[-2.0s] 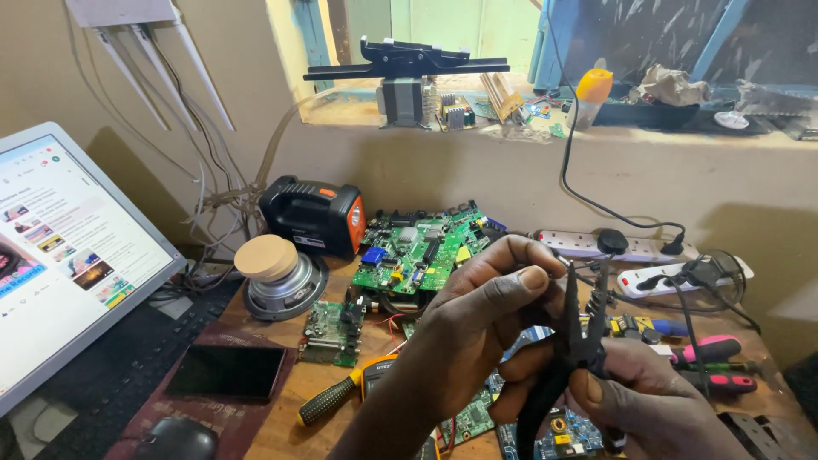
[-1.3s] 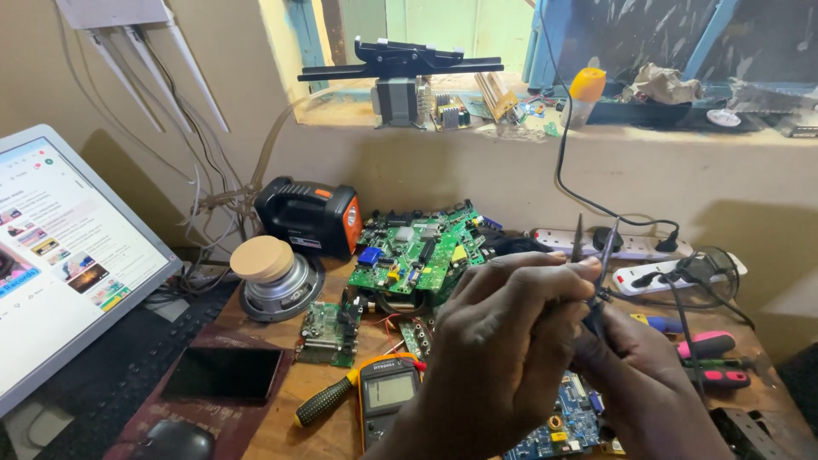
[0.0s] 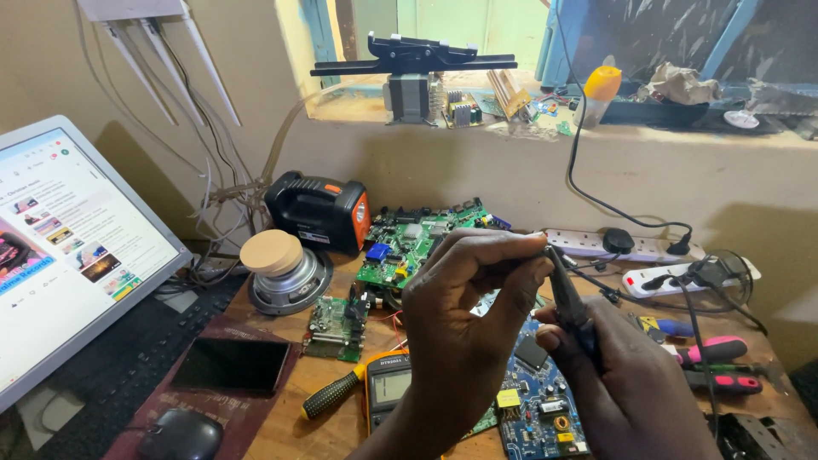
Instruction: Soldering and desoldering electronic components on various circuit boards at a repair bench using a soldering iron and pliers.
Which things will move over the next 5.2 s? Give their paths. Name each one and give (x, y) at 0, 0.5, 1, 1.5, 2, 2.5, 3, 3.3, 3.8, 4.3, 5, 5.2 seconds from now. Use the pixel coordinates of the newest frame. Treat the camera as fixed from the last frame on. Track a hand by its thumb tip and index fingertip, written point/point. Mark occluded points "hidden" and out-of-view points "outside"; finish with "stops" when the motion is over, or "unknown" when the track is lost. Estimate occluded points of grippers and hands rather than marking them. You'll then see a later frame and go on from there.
black needle-nose pliers: (576, 319) (577, 319) (566, 311) (580, 319) (588, 323) (589, 331) (591, 342) (592, 346) (594, 351) (588, 342) (583, 335) (586, 335)
tiny metal electronic component: (550, 249) (550, 252) (542, 242) (552, 255) (564, 267) (574, 288) (584, 301) (586, 303) (588, 311) (584, 305) (565, 292) (567, 293)
left hand: (543, 266)/(541, 244) (543, 266)/(544, 248) (534, 261)/(530, 243) (547, 276)/(539, 254) (554, 287)/(547, 264) (568, 297)/(555, 281) (580, 309)/(561, 291) (581, 312)/(561, 297) (589, 319)/(569, 303) (579, 317)/(563, 301) (564, 308)/(545, 294) (563, 304)/(549, 297)
right hand: (548, 334)/(543, 327) (547, 329)/(568, 342) (534, 316)/(529, 289) (547, 314)/(561, 311) (554, 317)/(569, 307) (560, 317)/(567, 300) (562, 327)/(574, 319) (559, 330)/(573, 324) (567, 325)/(570, 312) (554, 334)/(538, 333) (554, 326)/(551, 315) (554, 328)/(555, 318)

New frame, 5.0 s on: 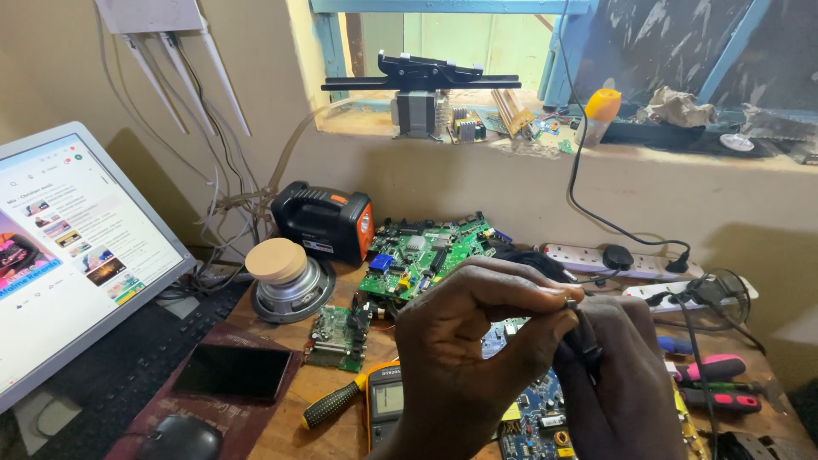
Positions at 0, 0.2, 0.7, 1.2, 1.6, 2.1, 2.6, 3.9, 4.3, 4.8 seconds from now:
black needle-nose pliers: (587, 348) (589, 348) (587, 351) (580, 360) (579, 352) (580, 354) (588, 354) (598, 358) (598, 348) (612, 345)
tiny metal electronic component: (570, 304) (572, 306) (575, 305) (568, 306) (558, 290) (558, 290) (567, 300) (589, 332) (590, 331) (605, 334)
left hand: (570, 319)/(553, 305) (570, 315)/(556, 308) (569, 312)/(563, 314) (561, 308)/(557, 306) (556, 308)/(540, 287) (558, 306)/(541, 284) (562, 318)/(548, 299) (591, 341)/(569, 338) (592, 341)/(573, 339) (606, 352)/(586, 342)
right hand: (558, 338)/(555, 327) (558, 340)/(559, 330) (558, 340)/(569, 335) (546, 352)/(557, 352) (545, 357)/(547, 340) (544, 356)/(543, 343) (553, 348)/(563, 347) (569, 347)/(572, 321) (556, 341)/(570, 321) (572, 341)/(583, 316)

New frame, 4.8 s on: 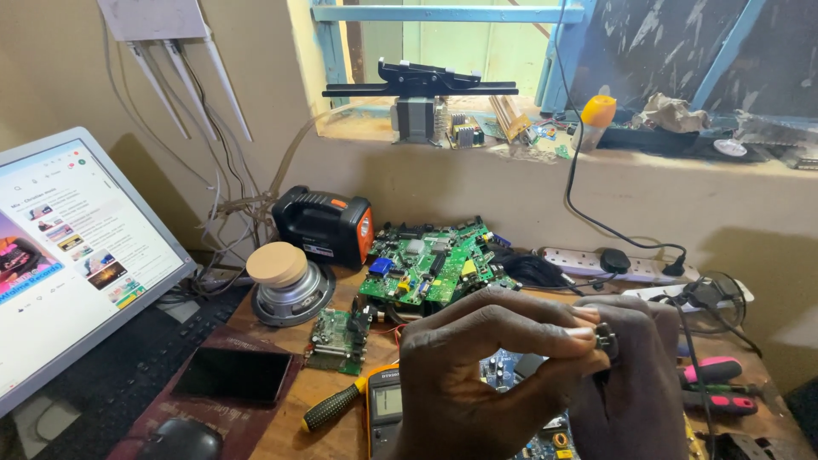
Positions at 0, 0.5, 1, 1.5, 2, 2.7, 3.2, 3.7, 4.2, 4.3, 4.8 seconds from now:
black needle-nose pliers: (610, 348) (611, 351) (609, 355) (605, 358) (608, 369) (612, 360) (617, 358) (623, 356) (617, 365) (618, 367) (622, 373)
tiny metal electronic component: (602, 336) (604, 342) (601, 347) (596, 344) (601, 346) (606, 354) (606, 357) (605, 360) (612, 359) (612, 361) (620, 375)
left hand: (602, 354)/(582, 343) (603, 355)/(583, 344) (602, 361)/(582, 351) (597, 358)/(575, 349) (597, 356)/(585, 357) (605, 370)/(586, 363) (613, 374)/(601, 372) (607, 370)/(594, 368) (613, 373)/(597, 365) (610, 375)/(599, 365) (612, 378)/(606, 376)
right hand: (570, 344)/(581, 320) (578, 345)/(583, 324) (582, 339)/(577, 332) (574, 343)/(569, 335) (580, 346)/(574, 371) (582, 342)/(579, 336) (590, 343)/(575, 390) (582, 336)/(572, 326) (578, 349)/(568, 331) (575, 347)/(564, 338) (585, 347)/(569, 356)

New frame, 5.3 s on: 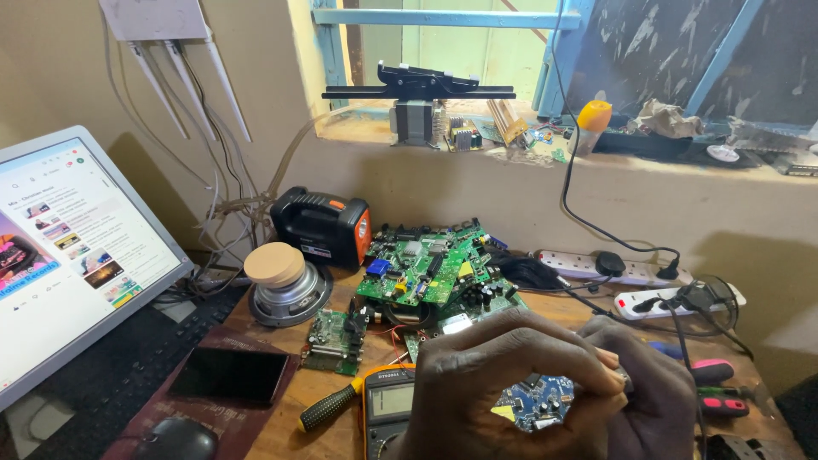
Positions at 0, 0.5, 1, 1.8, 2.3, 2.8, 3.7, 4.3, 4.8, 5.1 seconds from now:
left hand: (618, 382)/(612, 381) (618, 381)/(614, 378) (612, 379)/(623, 375) (638, 386)/(626, 370) (634, 385)/(622, 368) (630, 388)/(615, 368) (633, 388)/(612, 354) (626, 384)/(610, 359) (632, 392)/(616, 370) (640, 400)/(623, 376)
right hand: (580, 355)/(568, 395) (592, 377)/(570, 374) (599, 371)/(575, 383) (604, 362)/(574, 358) (598, 365)/(572, 356) (592, 362)/(570, 364) (592, 361)/(572, 338) (595, 373)/(573, 342) (588, 351)/(581, 353) (606, 346)/(589, 360)

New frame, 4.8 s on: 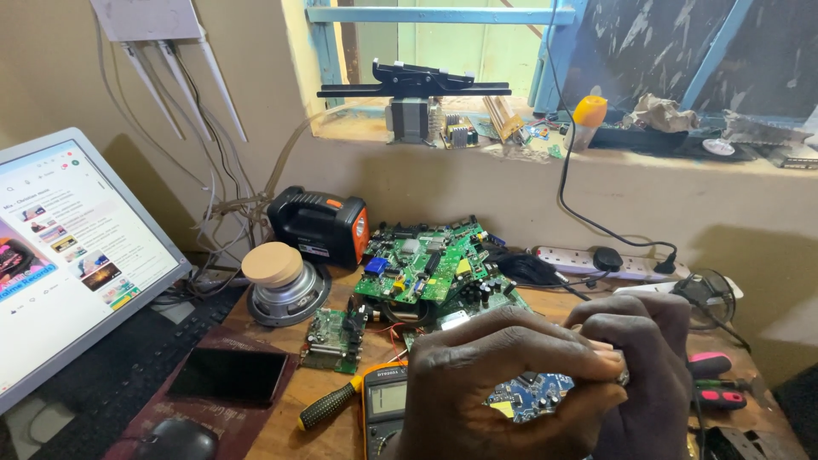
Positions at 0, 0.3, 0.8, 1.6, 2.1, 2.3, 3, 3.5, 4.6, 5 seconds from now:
black needle-nose pliers: hidden hidden hidden hidden hidden hidden hidden hidden (686, 333) (623, 392)
tiny metal electronic component: (624, 377) (630, 386) (642, 399) (642, 401) (641, 398) (638, 399) (638, 403) (645, 410) (576, 344) (559, 328)
left hand: (628, 386)/(611, 364) (636, 394)/(619, 370) (649, 400)/(635, 379) (643, 390)/(635, 383) (647, 391)/(638, 384) (645, 393)/(633, 385) (645, 384)/(638, 388) (647, 399)/(642, 398) (627, 380)/(620, 362) (558, 335)/(550, 328)
right hand: (584, 346)/(578, 348) (602, 341)/(587, 355) (617, 383)/(588, 371) (606, 356)/(588, 363) (610, 350)/(588, 358) (608, 352)/(587, 360) (603, 355)/(583, 361) (613, 359)/(594, 381) (621, 340)/(608, 312) (586, 400)/(602, 376)

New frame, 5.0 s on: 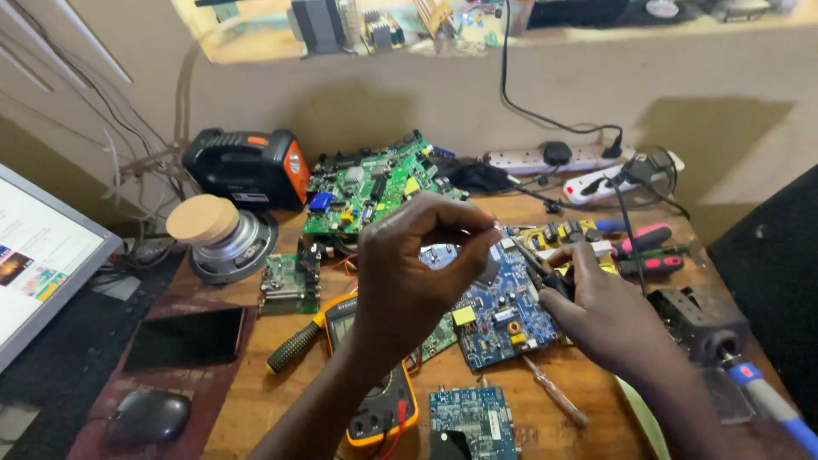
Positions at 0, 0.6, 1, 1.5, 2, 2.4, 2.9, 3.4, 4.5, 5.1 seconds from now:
black needle-nose pliers: (552, 277) (587, 321) (575, 327) (556, 337) (556, 337) (556, 337) (556, 337) (556, 337) (556, 337) hidden
tiny metal electronic component: (497, 227) (445, 289) (440, 296) (441, 297) hidden hidden hidden hidden hidden hidden
blue circuit board with large square chip: (498, 302) (498, 302) (498, 302) (480, 300) (523, 244) (476, 202) (448, 155) stops
blue circuit board with black insulating sheet: (473, 432) (473, 432) (473, 432) (473, 432) (473, 432) (473, 432) (473, 432) outside (504, 224) (532, 180)
left hand: (496, 236)/(488, 229) (443, 296)/(443, 291) (438, 301)/(437, 299) (439, 302)/(441, 301) (434, 293)/(433, 291) (433, 291)/(434, 288) (434, 290)/(442, 282) (432, 289)/(437, 287) (458, 186)/(467, 178) (482, 185)/(491, 172)
right hand: (540, 295)/(555, 270) (586, 331)/(616, 316) (552, 319)/(567, 305) (542, 323)/(547, 312) (602, 253)/(602, 232) (524, 230)/(530, 206) (490, 266)/(500, 245) (486, 440)/(472, 395) (534, 173)/(555, 129) (567, 127)/(505, 147)

